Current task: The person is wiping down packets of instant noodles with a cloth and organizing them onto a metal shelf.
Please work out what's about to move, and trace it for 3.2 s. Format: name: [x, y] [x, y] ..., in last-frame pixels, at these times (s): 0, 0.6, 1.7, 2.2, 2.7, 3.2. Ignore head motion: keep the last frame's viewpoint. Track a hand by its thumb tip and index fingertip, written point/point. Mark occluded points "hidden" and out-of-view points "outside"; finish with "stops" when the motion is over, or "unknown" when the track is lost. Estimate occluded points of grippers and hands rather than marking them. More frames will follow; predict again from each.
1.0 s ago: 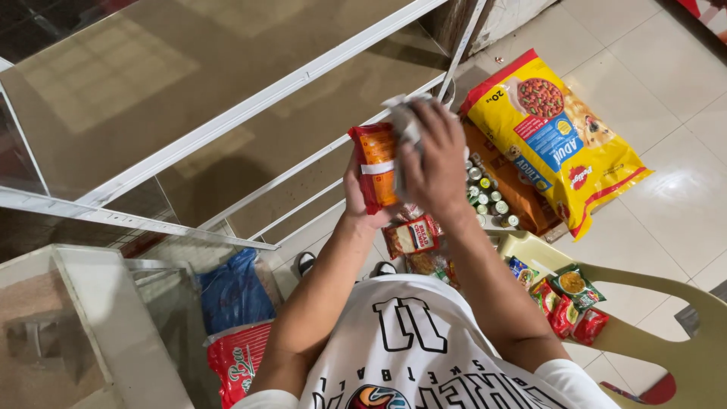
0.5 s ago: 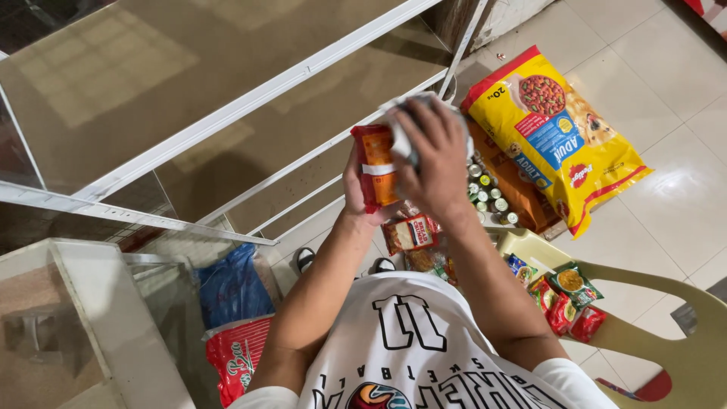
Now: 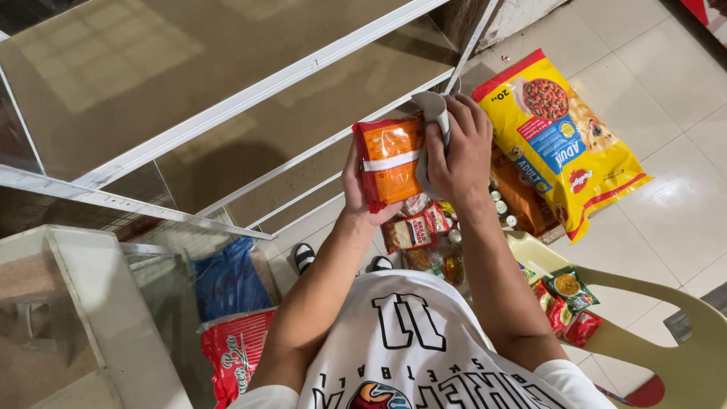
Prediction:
orange and red taped noodle pack: [392, 161] [392, 159] [379, 149] [382, 155] [385, 154] [378, 168]
grey and white cloth: [434, 127] [450, 123] [428, 134] [429, 129] [407, 143] [420, 135]
left hand: [348, 132]/[397, 120] [340, 136]/[384, 125] [331, 141]/[377, 115] [338, 151]/[388, 129] [347, 144]/[390, 121] [356, 143]/[398, 122]
right hand: [428, 128]/[431, 107] [451, 119]/[449, 101] [421, 148]/[418, 109] [413, 155]/[405, 119] [369, 198]/[357, 152] [388, 167]/[381, 128]

